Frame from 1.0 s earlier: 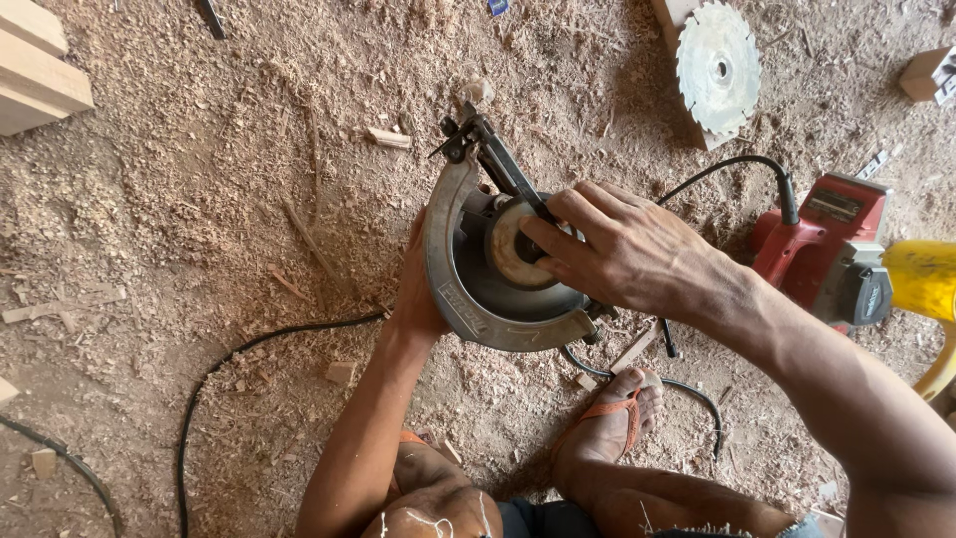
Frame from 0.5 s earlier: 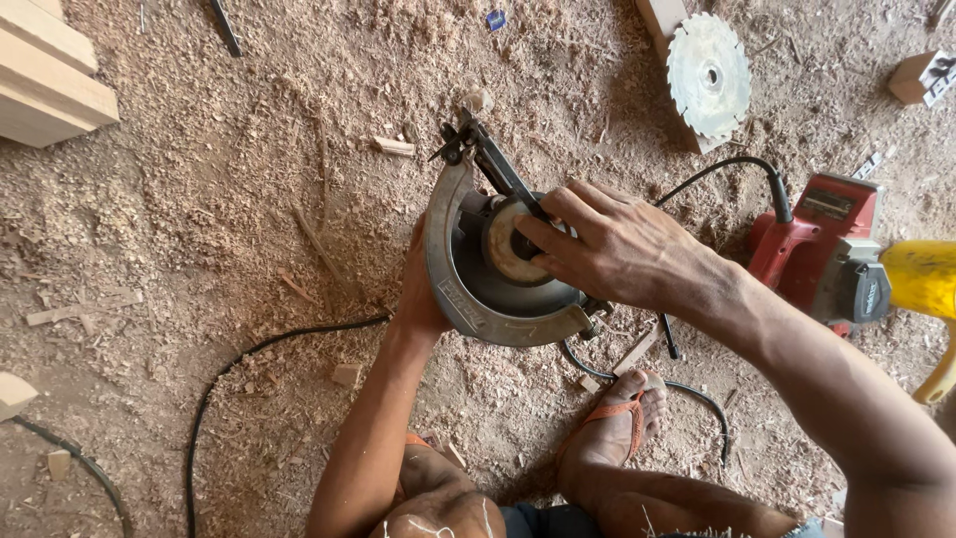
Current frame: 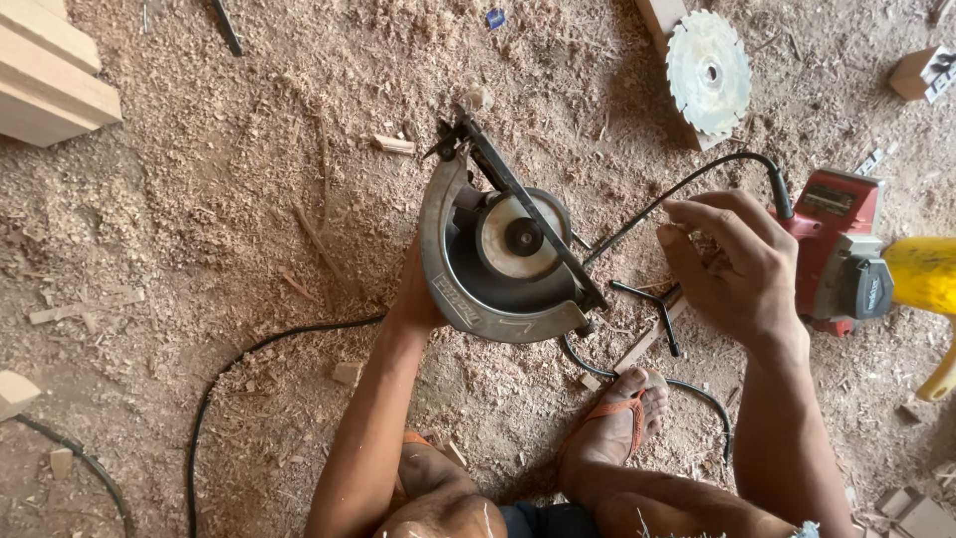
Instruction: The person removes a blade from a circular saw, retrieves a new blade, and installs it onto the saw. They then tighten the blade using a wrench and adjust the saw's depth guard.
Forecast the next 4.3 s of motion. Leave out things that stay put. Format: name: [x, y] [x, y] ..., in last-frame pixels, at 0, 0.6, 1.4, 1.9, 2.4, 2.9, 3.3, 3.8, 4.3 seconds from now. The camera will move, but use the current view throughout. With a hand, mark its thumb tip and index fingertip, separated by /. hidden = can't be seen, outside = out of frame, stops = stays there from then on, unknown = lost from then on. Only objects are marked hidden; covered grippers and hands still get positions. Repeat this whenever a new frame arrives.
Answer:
circular saw with grey metal guard: [500, 247] [500, 248] [490, 240] [483, 245] [510, 247] [568, 276] [558, 279] [521, 264] [533, 251]
small metal hex key: [581, 242] [581, 242] [581, 242] [581, 242] [580, 234] [642, 237] [706, 221] [712, 215] [724, 236]
left hand: [498, 255]/[482, 212] [502, 265]/[484, 230] [495, 256]/[475, 225] [488, 254]/[463, 220] [508, 261]/[482, 220] [567, 285]/[540, 221] [554, 280]/[534, 227] [520, 272]/[501, 233] [518, 264]/[503, 237]
right hand: [660, 229]/[665, 208] [549, 261]/[545, 242] [534, 235]/[533, 224] [627, 255]/[626, 252] [577, 243]/[587, 235] [643, 229]/[646, 219] [698, 232]/[699, 203] [684, 224]/[695, 215] [672, 245]/[657, 232]

